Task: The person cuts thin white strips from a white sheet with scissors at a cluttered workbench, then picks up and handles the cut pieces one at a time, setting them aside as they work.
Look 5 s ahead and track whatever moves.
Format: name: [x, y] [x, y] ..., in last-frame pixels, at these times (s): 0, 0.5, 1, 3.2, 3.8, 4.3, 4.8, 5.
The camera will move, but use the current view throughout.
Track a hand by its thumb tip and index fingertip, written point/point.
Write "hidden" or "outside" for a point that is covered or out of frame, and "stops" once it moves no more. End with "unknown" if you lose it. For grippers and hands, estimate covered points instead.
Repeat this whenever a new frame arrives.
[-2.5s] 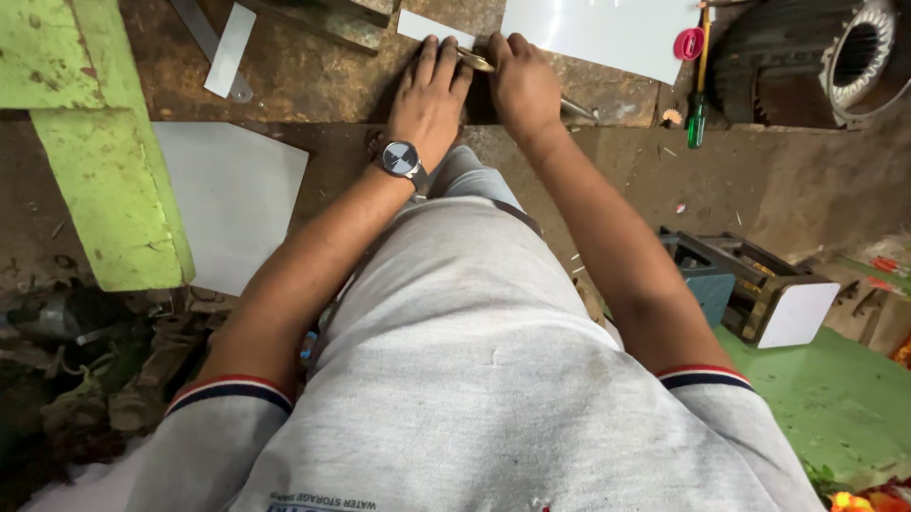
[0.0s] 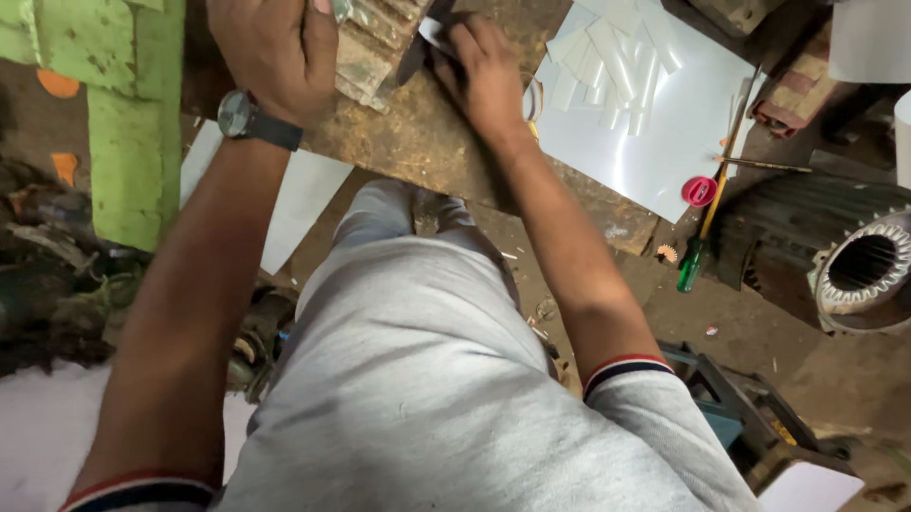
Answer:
thin white strip: hidden hidden hidden hidden hidden [460, 181] [431, 195] [444, 188]
right hand: [426, 47]/[440, 23] [425, 43]/[437, 25] [418, 28]/[431, 5] [541, 28]/[559, 17] [611, 40]/[612, 31] [491, 177]/[496, 159] [439, 216]/[440, 208] [446, 199]/[459, 201]

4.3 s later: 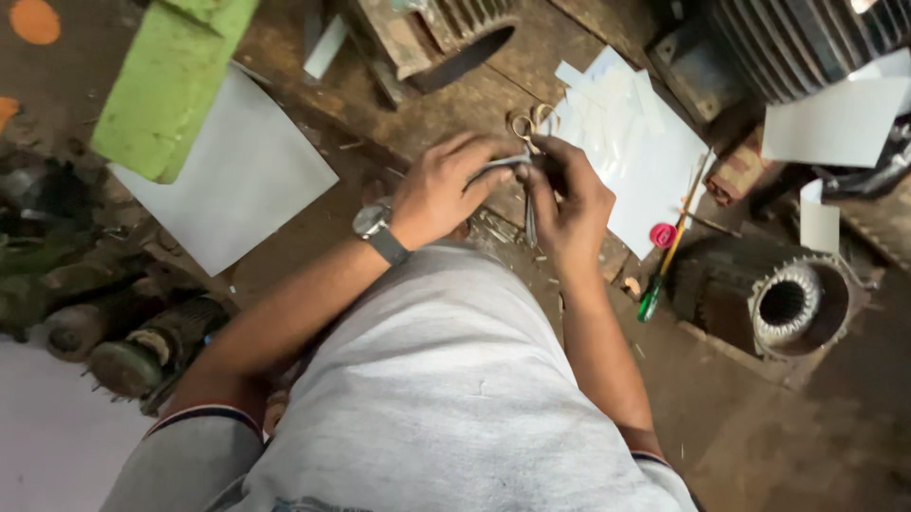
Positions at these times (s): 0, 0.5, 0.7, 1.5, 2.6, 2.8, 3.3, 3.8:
thin white strip: [510, 162] [495, 159] [503, 159] [480, 159] [464, 155] [451, 155] [454, 169] [467, 187]
left hand: [505, 175]/[510, 148] [485, 152]/[501, 142] [487, 154]/[502, 145] [462, 153]/[462, 137] [442, 161]/[447, 142] [441, 153]/[444, 139] [442, 164]/[449, 149] [457, 184]/[457, 173]
right hand: [533, 166]/[541, 152] [500, 176]/[507, 166] [503, 168]/[516, 170] [488, 172]/[499, 168] [479, 171]/[487, 166] [461, 173]/[469, 165] [458, 182]/[468, 182] [475, 197]/[479, 196]

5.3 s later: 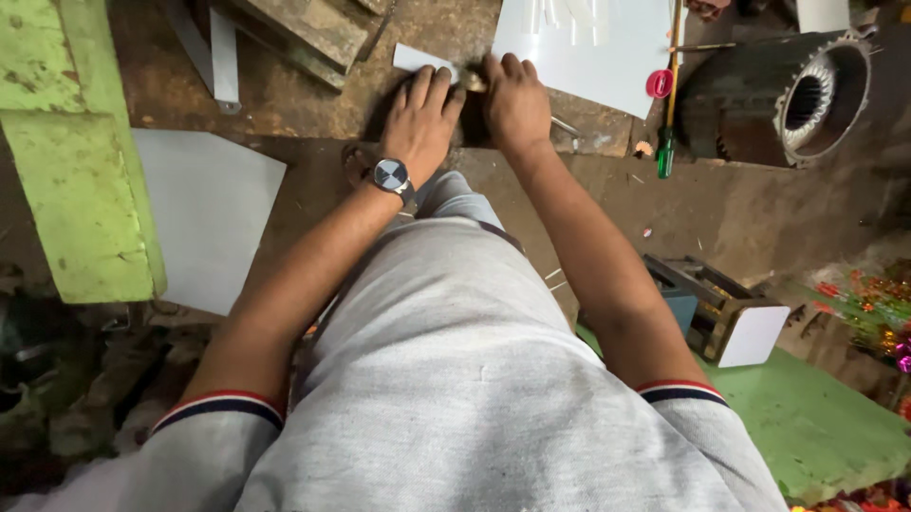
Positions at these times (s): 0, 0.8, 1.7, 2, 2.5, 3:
gold-handled scissors: [521, 104] [508, 77] [520, 97] [511, 83] [518, 89] [503, 61]
left hand: [460, 98]/[476, 63] [464, 86]/[484, 65] [477, 35]/[477, 11] [462, 96]/[466, 74] [455, 110]/[473, 63] [467, 90]/[471, 71]
right hand: [473, 72]/[479, 43] [482, 38]/[497, 24] [496, 56]/[508, 43] [487, 65]/[503, 40] [466, 60]/[476, 39] [477, 42]/[482, 19]

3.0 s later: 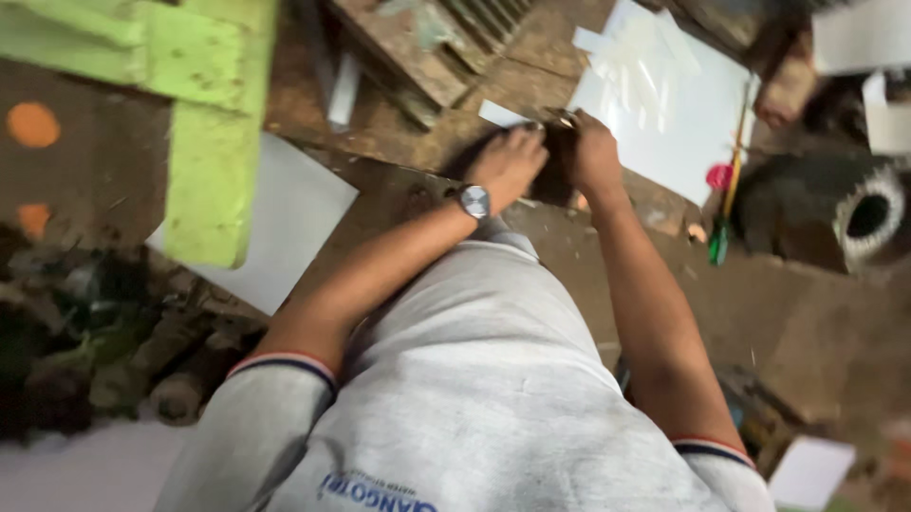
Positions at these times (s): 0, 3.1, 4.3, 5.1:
gold-handled scissors: [575, 134] [600, 147] stops
right hand: [555, 115]/[563, 97] [471, 75]/[484, 65] outside/[531, 10] outside/[526, 6]

